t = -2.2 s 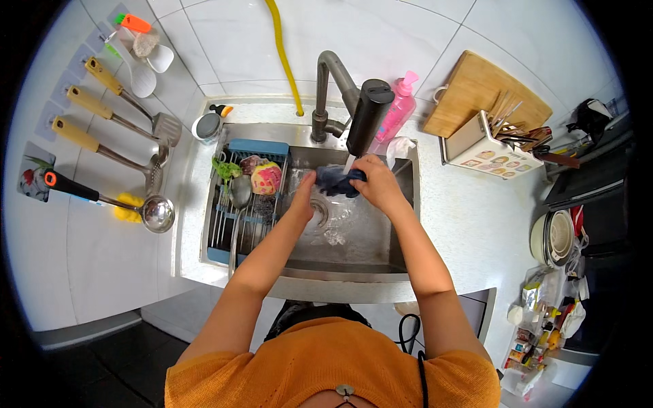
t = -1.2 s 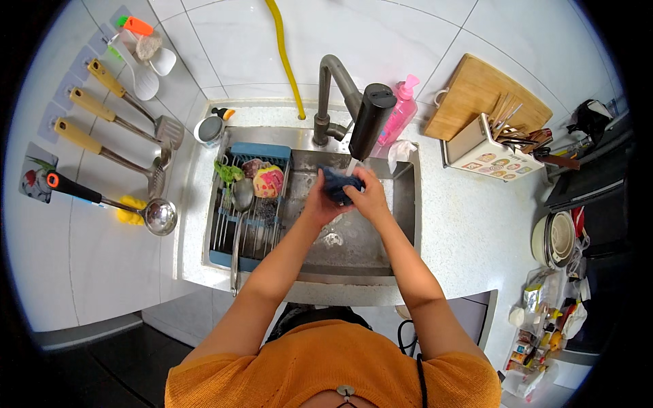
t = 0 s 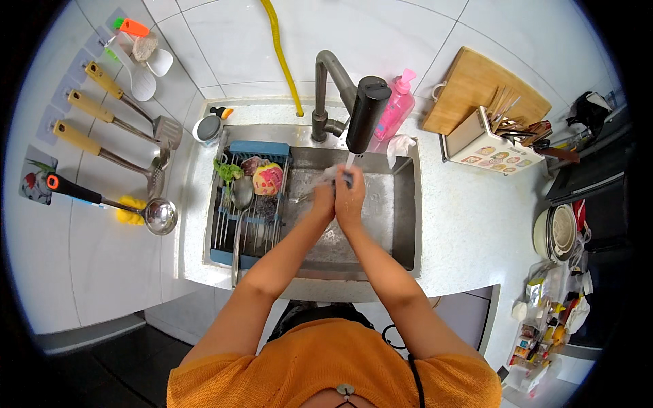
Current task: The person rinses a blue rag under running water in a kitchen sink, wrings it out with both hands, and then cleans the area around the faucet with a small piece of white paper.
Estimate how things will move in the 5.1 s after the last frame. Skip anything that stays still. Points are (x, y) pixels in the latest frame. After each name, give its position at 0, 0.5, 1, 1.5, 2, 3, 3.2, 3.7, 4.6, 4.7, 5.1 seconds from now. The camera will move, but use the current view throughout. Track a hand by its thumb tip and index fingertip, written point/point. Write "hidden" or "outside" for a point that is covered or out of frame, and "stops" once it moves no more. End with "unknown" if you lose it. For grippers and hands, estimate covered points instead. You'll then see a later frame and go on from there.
left hand: (330, 173)/(341, 174) (315, 171)/(320, 175) (319, 171)/(329, 171) (314, 171)/(319, 164) (325, 170)/(335, 168) (327, 167)/(330, 167) (325, 163)/(330, 156) (332, 164)/(338, 169) (334, 167)/(339, 174) (336, 165)/(344, 175) (332, 162)/(337, 165)
right hand: (339, 177)/(341, 170) (349, 174)/(351, 170) (348, 212)/(344, 201) (352, 189)/(351, 178) (357, 181)/(356, 166) (358, 158)/(348, 162) (350, 170)/(363, 161) (346, 176)/(350, 170) (342, 188)/(355, 164) (346, 185)/(354, 165) (341, 174)/(344, 166)

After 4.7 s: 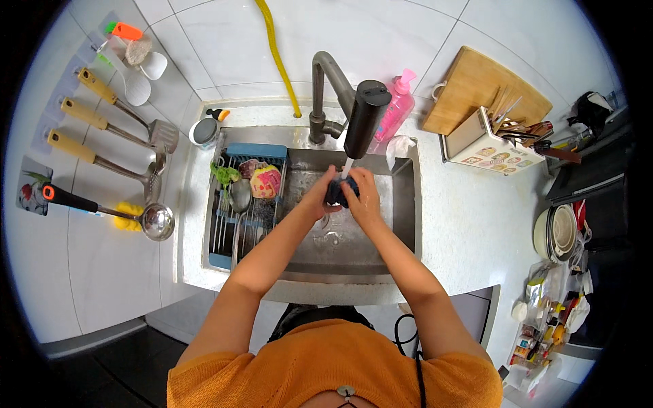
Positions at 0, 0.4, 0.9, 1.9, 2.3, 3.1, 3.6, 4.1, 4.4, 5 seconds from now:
left hand: (334, 168)/(343, 177) (330, 164)/(335, 167) (328, 171)/(328, 181) (328, 177)/(345, 189) (308, 166)/(312, 168) (312, 185)/(330, 193) (313, 173)/(322, 171) (324, 172)/(335, 177) (325, 179)/(332, 183) (328, 187)/(335, 190)
right hand: (344, 188)/(352, 168) (339, 177)/(342, 169) (345, 172)/(339, 177) (350, 202)/(343, 173) (340, 202)/(342, 182) (346, 177)/(348, 163) (348, 184)/(354, 173) (339, 197)/(347, 182) (342, 184)/(341, 184) (344, 178)/(342, 181)

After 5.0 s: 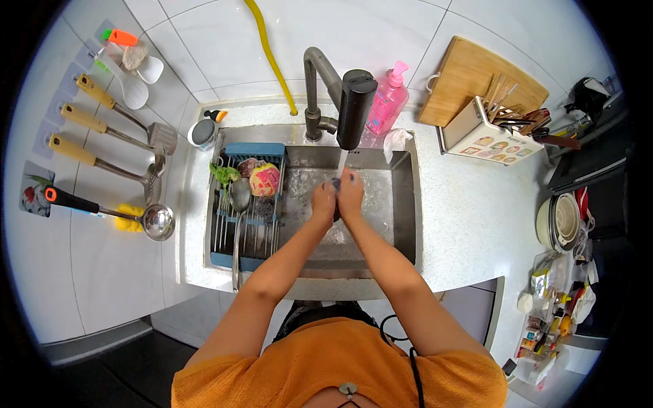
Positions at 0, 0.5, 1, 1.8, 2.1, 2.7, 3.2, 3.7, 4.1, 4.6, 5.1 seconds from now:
dark blue rag: (337, 194) (336, 190) (331, 188) (347, 194) (348, 188) (332, 184) (347, 204) (337, 192) (338, 192) (338, 189) (335, 185)
left hand: (326, 183)/(334, 186) (315, 176)/(319, 177) (317, 165)/(330, 165) (340, 174)/(335, 174) (330, 178)/(326, 173) (305, 162)/(316, 160) (306, 178)/(317, 181) (320, 164)/(330, 169) (329, 170)/(337, 171) (316, 164)/(324, 168) (322, 164)/(326, 168)
right hand: (342, 173)/(340, 177) (345, 192)/(342, 178) (333, 203)/(333, 183) (349, 176)/(344, 181) (348, 183)/(354, 169) (344, 200)/(346, 182) (341, 184)/(339, 172) (331, 191)/(334, 183) (342, 173)/(343, 171) (349, 175)/(352, 170) (333, 197)/(339, 170)

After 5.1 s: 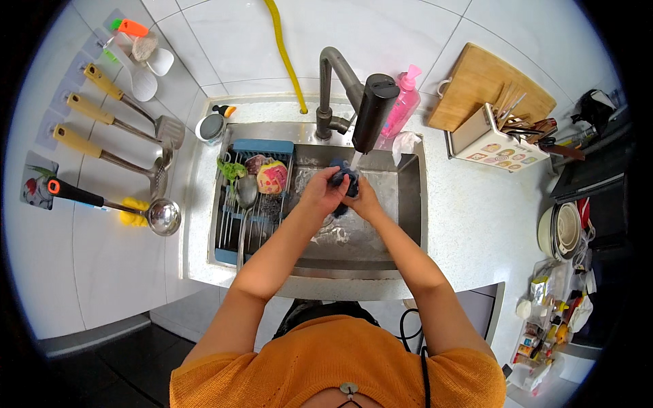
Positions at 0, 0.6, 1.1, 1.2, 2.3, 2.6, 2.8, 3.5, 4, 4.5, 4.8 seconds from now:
left hand: (332, 164)/(336, 167) (328, 173)/(336, 169) (327, 176)/(342, 181) (330, 179)/(345, 185) (340, 168)/(345, 173) (342, 174)/(342, 170) (329, 177)/(330, 171) (325, 165)/(333, 166) (332, 175)/(348, 178) (330, 161)/(344, 167) (331, 163)/(339, 168)
right hand: (341, 197)/(348, 170) (359, 180)/(360, 160) (356, 180)/(356, 169) (353, 181)/(354, 169) (361, 164)/(360, 164) (359, 170)/(354, 171) (360, 182)/(357, 170) (355, 177)/(349, 173) (348, 182)/(355, 173) (346, 181)/(355, 164) (343, 179)/(348, 175)

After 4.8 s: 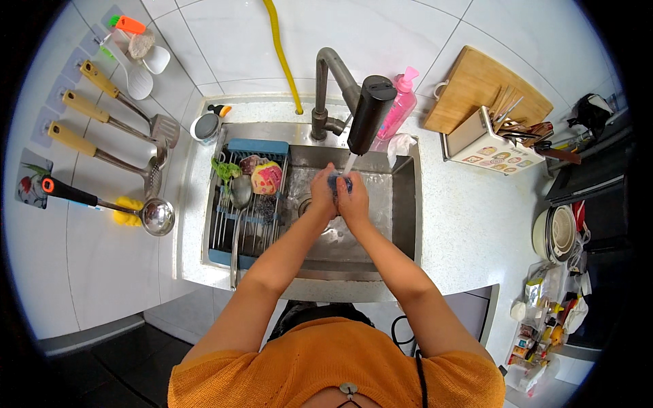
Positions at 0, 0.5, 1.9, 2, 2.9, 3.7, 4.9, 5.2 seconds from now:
right hand: (338, 180)/(342, 176) (355, 162)/(350, 166) (364, 161)/(365, 162) (353, 170)/(362, 160) (350, 166)/(343, 171) (349, 182)/(356, 161) (346, 183)/(356, 160) (338, 187)/(347, 171)

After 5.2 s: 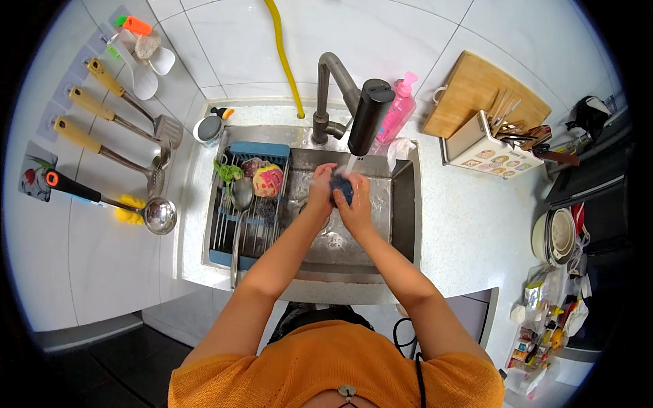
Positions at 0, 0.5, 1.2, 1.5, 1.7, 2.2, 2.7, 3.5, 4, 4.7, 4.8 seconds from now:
dark blue rag: (341, 189) (342, 190) (333, 187) (343, 190) (347, 188) (345, 193) (338, 186) (350, 192) (335, 179) (326, 197) (326, 200)
left hand: (330, 166)/(334, 165) (331, 168)/(334, 173) (322, 164)/(340, 172) (339, 171)/(350, 172) (336, 168)/(343, 169) (338, 173)/(337, 175) (323, 161)/(338, 168) (349, 170)/(345, 173) (327, 166)/(322, 169) (306, 178)/(308, 180) (306, 181)/(310, 183)
right hand: (339, 189)/(348, 173) (350, 172)/(344, 176) (353, 188)/(348, 179) (351, 189)/(354, 177) (351, 178)/(353, 171) (352, 173)/(341, 178) (350, 195)/(354, 181) (356, 171)/(348, 174) (346, 150)/(343, 158) (356, 190)/(350, 161) (354, 210)/(350, 177)

